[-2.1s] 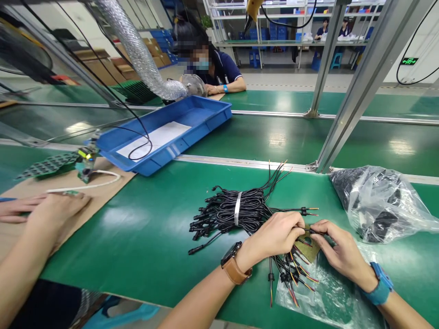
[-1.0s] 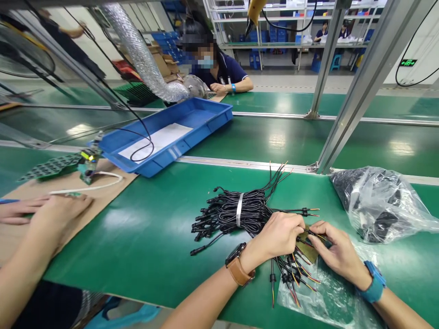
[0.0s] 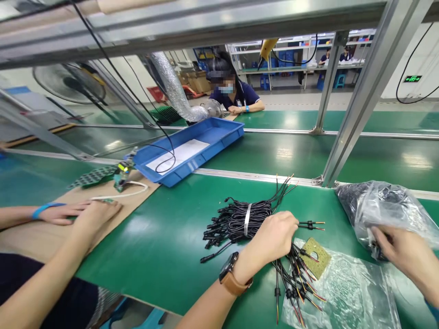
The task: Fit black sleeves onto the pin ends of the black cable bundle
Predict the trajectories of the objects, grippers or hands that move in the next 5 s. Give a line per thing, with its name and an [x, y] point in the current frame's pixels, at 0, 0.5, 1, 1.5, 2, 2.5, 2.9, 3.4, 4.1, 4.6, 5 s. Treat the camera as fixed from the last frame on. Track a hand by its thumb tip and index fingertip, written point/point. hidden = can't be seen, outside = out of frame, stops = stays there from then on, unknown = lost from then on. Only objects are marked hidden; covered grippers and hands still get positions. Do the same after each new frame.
small black sleeve: hidden hidden hidden hidden hidden hidden [326, 252] [323, 250] [323, 244] [330, 237] [324, 245]
left hand: [294, 229]/[298, 232] [287, 207]/[289, 207] [302, 243]/[302, 247] [305, 244]/[301, 249] [299, 243]/[299, 250] [299, 243]/[300, 248] [299, 241]/[302, 247] [298, 241]/[298, 247] [302, 241]/[298, 246] [315, 253]/[317, 248] [317, 244]/[316, 250]
right hand: [373, 233]/[379, 243] [358, 236]/[362, 237] [357, 234]/[362, 229] [364, 226]/[369, 236] [365, 226]/[369, 230] [382, 226]/[387, 223] [328, 256]/[322, 253] [324, 256]/[318, 250] [328, 250]/[323, 245] [331, 240]/[329, 237] [327, 247]/[322, 246]

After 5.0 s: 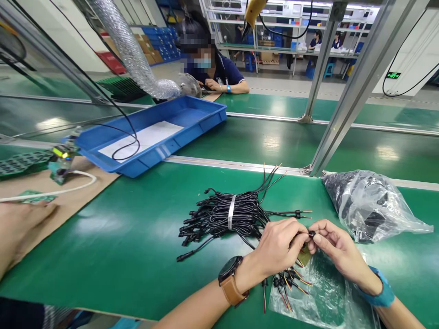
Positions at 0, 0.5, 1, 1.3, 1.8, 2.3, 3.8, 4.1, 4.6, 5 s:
small black sleeve: [311, 234] [311, 234] [311, 233] [305, 234] [302, 233] [300, 233] [297, 233] [296, 233] [296, 234] hidden
left hand: [305, 234]/[304, 239] [303, 234]/[303, 239] [298, 236]/[301, 230] [299, 233]/[297, 238] [293, 230]/[294, 238] [290, 232]/[291, 239] [288, 230]/[289, 238] [288, 231]/[290, 239] [288, 231]/[289, 239] [275, 233]/[287, 234]
right hand: [315, 236]/[310, 235] [315, 235]/[310, 234] [314, 238]/[310, 235] [309, 238]/[305, 236] [304, 239]/[299, 237] [301, 239]/[297, 239] [298, 239]/[297, 239] [297, 239]/[294, 238] [296, 241]/[293, 238] unknown

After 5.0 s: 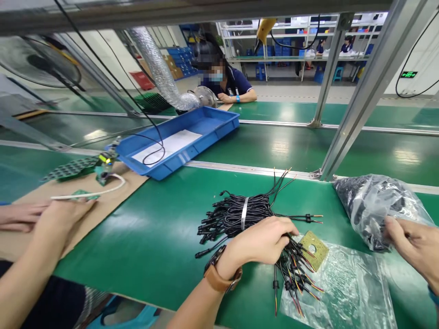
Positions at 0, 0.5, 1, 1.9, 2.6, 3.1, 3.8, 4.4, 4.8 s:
small black sleeve: hidden hidden hidden [326, 234] [315, 248] [310, 246] [312, 244] [318, 236] [318, 235]
left hand: [286, 235]/[298, 237] [281, 200]/[282, 198] [289, 217]/[295, 216] [303, 237]/[302, 244] [295, 234]/[297, 241] [296, 233]/[299, 236] [293, 234]/[296, 240] [295, 237]/[295, 244] [291, 237]/[293, 246]

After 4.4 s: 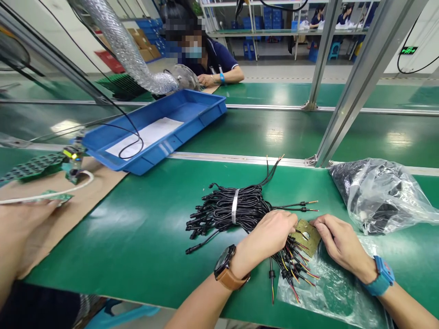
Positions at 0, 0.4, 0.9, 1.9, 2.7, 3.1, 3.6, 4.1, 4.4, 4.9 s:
small black sleeve: [313, 224] [314, 224] [314, 223] [325, 218] [318, 227] [318, 228] [317, 229] [308, 221] [310, 221] [308, 225]
left hand: [290, 227]/[291, 233] [286, 227]/[289, 235] [283, 232]/[289, 235] [298, 227]/[307, 228] [312, 227]/[311, 234] [312, 228]/[311, 235] [311, 228]/[310, 235] [302, 227]/[305, 225] [302, 223]/[303, 228] [301, 224]/[301, 232]
right hand: [318, 226]/[316, 230] [318, 226]/[315, 230] [318, 227]/[316, 231] [324, 222]/[322, 218] [317, 232]/[309, 223] [320, 232]/[311, 223] [321, 234]/[311, 224] [323, 232]/[309, 219] [317, 230]/[311, 228] [311, 230]/[305, 230]

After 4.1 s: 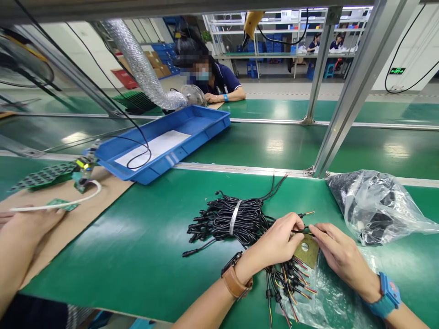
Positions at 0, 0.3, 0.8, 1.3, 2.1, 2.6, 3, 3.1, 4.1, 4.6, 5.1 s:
small black sleeve: [307, 230] [308, 231] [307, 234] [305, 230] [303, 231] [302, 232] [299, 217] [303, 217] hidden hidden hidden
small black sleeve: hidden hidden hidden hidden hidden hidden hidden hidden hidden [380, 211] [313, 245]
left hand: [301, 237]/[303, 234] [300, 232]/[301, 238] [299, 234]/[300, 241] [297, 230]/[299, 236] [295, 230]/[298, 237] [294, 232]/[296, 239] [291, 223]/[295, 223] [290, 220]/[296, 214] [295, 228]/[298, 229] [285, 238]/[293, 240] [286, 237]/[290, 241]
right hand: [321, 241]/[308, 228] [315, 240]/[309, 237] [310, 240]/[303, 240] [310, 237]/[306, 234] [306, 237]/[302, 236] [303, 237]/[299, 237] [363, 232]/[363, 245] [370, 223]/[382, 243] [352, 219]/[358, 225] [373, 213]/[378, 205] [315, 248]/[307, 245]

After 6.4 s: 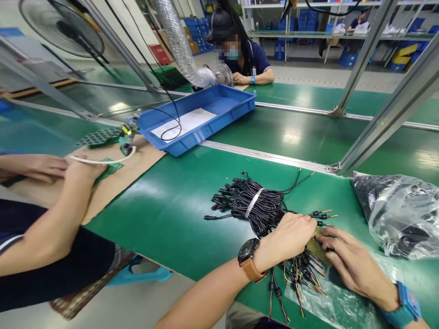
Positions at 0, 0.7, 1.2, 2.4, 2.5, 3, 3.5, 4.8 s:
small black sleeve: [325, 243] [331, 246] [330, 245] [334, 235] [332, 236] [327, 234] [323, 232] [320, 230]
left hand: [305, 232]/[309, 235] [306, 230]/[310, 235] [308, 229]/[309, 233] [324, 236]/[324, 240] [323, 236]/[323, 241] [316, 230]/[318, 235] stops
right hand: [332, 254]/[324, 247] [334, 252]/[325, 246] [335, 250]/[327, 246] [334, 240]/[328, 231] [334, 241]/[326, 231] [330, 241]/[328, 238] [324, 238]/[321, 240] [322, 234]/[319, 235]

